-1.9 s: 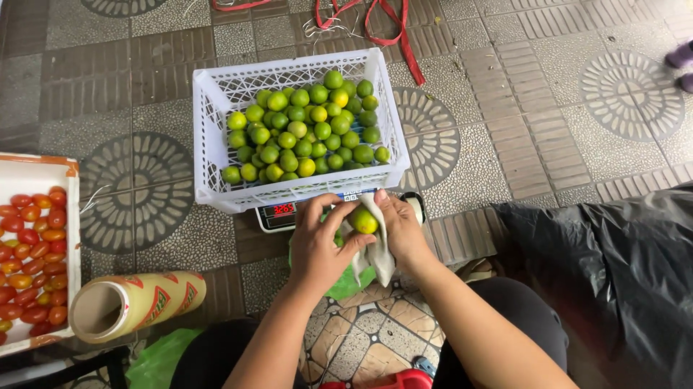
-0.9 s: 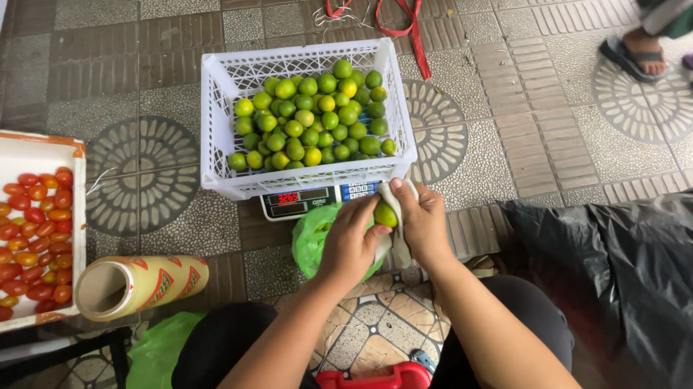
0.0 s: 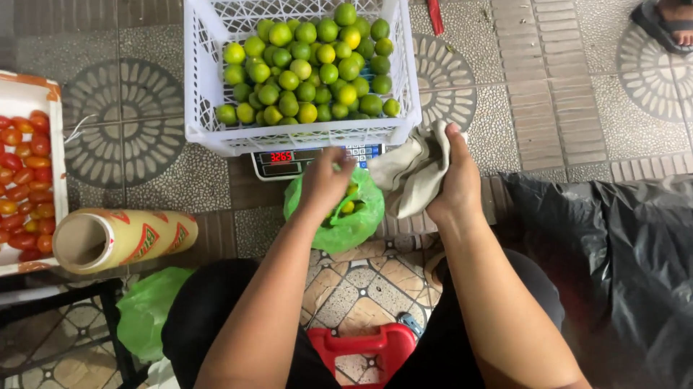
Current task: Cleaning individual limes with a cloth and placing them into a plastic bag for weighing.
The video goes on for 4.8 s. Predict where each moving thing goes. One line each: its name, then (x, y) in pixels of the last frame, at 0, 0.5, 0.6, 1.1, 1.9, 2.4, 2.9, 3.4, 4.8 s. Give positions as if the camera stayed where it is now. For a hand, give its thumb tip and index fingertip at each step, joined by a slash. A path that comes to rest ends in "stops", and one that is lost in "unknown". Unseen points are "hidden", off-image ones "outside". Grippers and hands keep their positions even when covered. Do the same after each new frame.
off-white cleaning cloth: (412, 171) (417, 172) (415, 175) (401, 174) (359, 170) (385, 187) (391, 192) (384, 184) (400, 179)
green lime: hidden hidden hidden hidden hidden (371, 169) (372, 177) (364, 164) (302, 128)
left hand: (360, 160)/(353, 157) (349, 186)/(341, 181) (361, 181)/(351, 177) (373, 192)/(353, 190) (343, 172)/(351, 190) (373, 177)/(361, 163) (379, 198)/(364, 172) (351, 173)/(348, 153) (296, 118)/(293, 123)
right hand: (450, 122)/(426, 125) (455, 120)/(425, 130) (448, 124)/(416, 138) (437, 130)/(429, 135) (351, 180)/(357, 169) (384, 139)/(373, 138) (390, 143)/(380, 162) (376, 154)/(376, 146) (422, 127)/(404, 137)

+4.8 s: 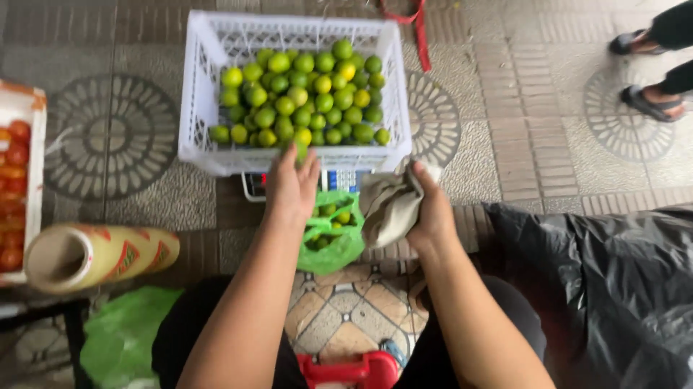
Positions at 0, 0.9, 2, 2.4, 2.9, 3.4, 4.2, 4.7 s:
off-white cleaning cloth: (392, 205) (411, 198) (422, 208) (388, 248) (379, 242) stops
green lime: hidden hidden hidden (352, 216) (363, 215) (358, 203) (365, 210) (357, 215)
left hand: (292, 140)/(288, 145) (310, 227)/(321, 210) (319, 222)/(315, 204) (353, 227)/(348, 202) (359, 227)/(361, 198) (371, 217)/(352, 187) (376, 224)/(362, 194) (377, 234)/(360, 190)
right hand: (415, 157)/(397, 165) (441, 155)/(426, 159) (447, 162)/(432, 168) (389, 196)/(366, 212) (376, 190)/(367, 195) (371, 191)/(368, 192) (377, 195)/(375, 200) (363, 200)/(366, 210)

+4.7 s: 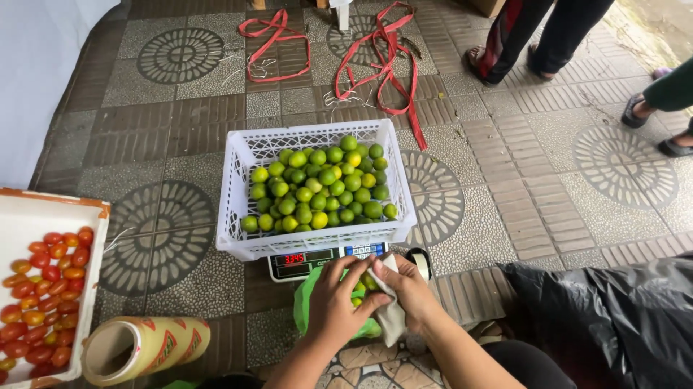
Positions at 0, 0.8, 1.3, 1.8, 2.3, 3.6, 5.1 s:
off-white cleaning cloth: (389, 303) (396, 300) (397, 284) (407, 284) (416, 277) (434, 301) outside
green lime: (370, 280) (383, 282) (379, 276) (394, 264) hidden hidden hidden
green lime: hidden hidden hidden hidden hidden (356, 306) outside
left hand: (389, 295)/(370, 256) (379, 290)/(379, 264) (382, 285)/(376, 264) (394, 274)/(395, 245) (365, 253)/(361, 254) (368, 320)/(352, 301) outside
right hand: (374, 265)/(378, 275) (387, 256)/(391, 268) (381, 262)/(388, 272) (405, 243)/(406, 243) (433, 232)/(425, 241) (464, 250)/(431, 262) outside

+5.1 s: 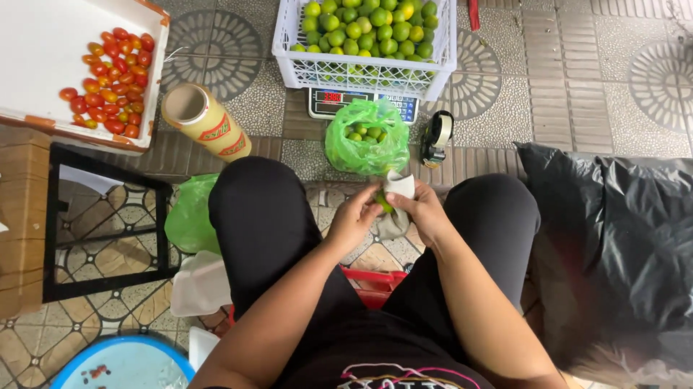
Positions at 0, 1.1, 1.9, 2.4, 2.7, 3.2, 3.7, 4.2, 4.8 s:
off-white cleaning cloth: (396, 207) (400, 209) (396, 218) (395, 207) (392, 214) (385, 206) (384, 206) (400, 174) (420, 131)
green lime: (384, 201) (385, 202) (377, 204) (348, 78) hidden hidden hidden hidden hidden
left hand: (383, 206)/(382, 185) (374, 202)/(381, 189) (367, 201)/(378, 196) (331, 64)/(356, 83) (373, 104)/(374, 109) (362, 150)/(364, 147) (365, 157)/(358, 159) (384, 143)/(372, 150) (411, 114)/(400, 111)
right hand: (384, 196)/(388, 189) (392, 186)/(395, 188) (382, 195)/(388, 194) (410, 175)/(411, 175) (399, 185)/(403, 185) (383, 187)/(390, 186) (375, 195)/(378, 191) unknown

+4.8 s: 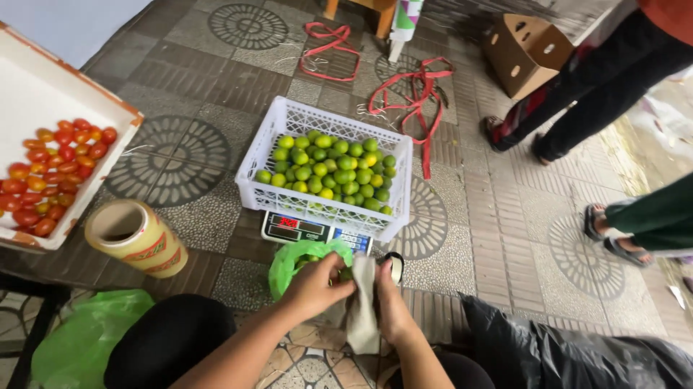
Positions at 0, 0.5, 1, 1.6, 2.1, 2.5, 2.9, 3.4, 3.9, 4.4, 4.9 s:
off-white cleaning cloth: (363, 306) (357, 293) (362, 278) (374, 288) (374, 283) (371, 280) (366, 285) (372, 280) (375, 280) (369, 287) (380, 283)
green lime: (345, 276) (357, 264) (354, 248) (369, 263) (371, 258) (364, 256) (361, 255) (367, 257) (366, 257) (371, 260) (326, 179)
left hand: (355, 284)/(345, 277) (359, 273)/(352, 263) (358, 251)/(358, 249) (364, 271)/(373, 246) (370, 263)/(370, 246) (371, 275)/(370, 245) (355, 264)/(372, 233) (362, 269)/(372, 242) (371, 273)/(372, 246) (369, 268)/(378, 243) (321, 187)/(328, 189)
right hand: (387, 261)/(352, 258) (369, 246)/(356, 257) (369, 250)/(363, 243) (383, 249)/(367, 255) (384, 250)/(376, 253) (378, 252)/(376, 253) (374, 254)/(366, 250) (383, 246)/(376, 250) (379, 249)/(378, 255) (379, 253)/(380, 250) (392, 250)/(384, 253)

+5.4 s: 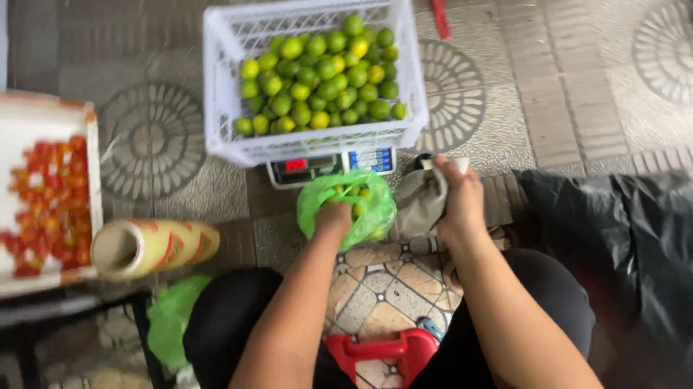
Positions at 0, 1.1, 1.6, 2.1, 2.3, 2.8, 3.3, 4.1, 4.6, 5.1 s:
off-white cleaning cloth: (420, 201) (409, 216) (403, 242) (388, 237) (400, 230) (403, 230) (403, 237) (399, 238) (412, 209) (411, 209)
green lime: hidden (372, 209) (386, 211) (376, 195) (380, 199) (381, 193) (381, 203) (382, 197) (281, 129) hidden
left hand: (345, 218)/(344, 219) (382, 221)/(364, 209) (388, 230)/(381, 214) (363, 197)/(372, 181) (384, 215)/(377, 187) (377, 208)/(377, 178) (373, 207)/(380, 177) (376, 206)/(388, 181) (304, 127)/(285, 128) (332, 215)/(332, 212)
right hand: (438, 159)/(440, 163) (416, 167)/(390, 178) (395, 182)/(380, 189) (393, 183)/(371, 184) (398, 182)/(389, 191) (397, 194)/(386, 187) (394, 191)/(382, 192) (400, 178)/(386, 191) (425, 159)/(406, 170) (424, 153)/(416, 164)

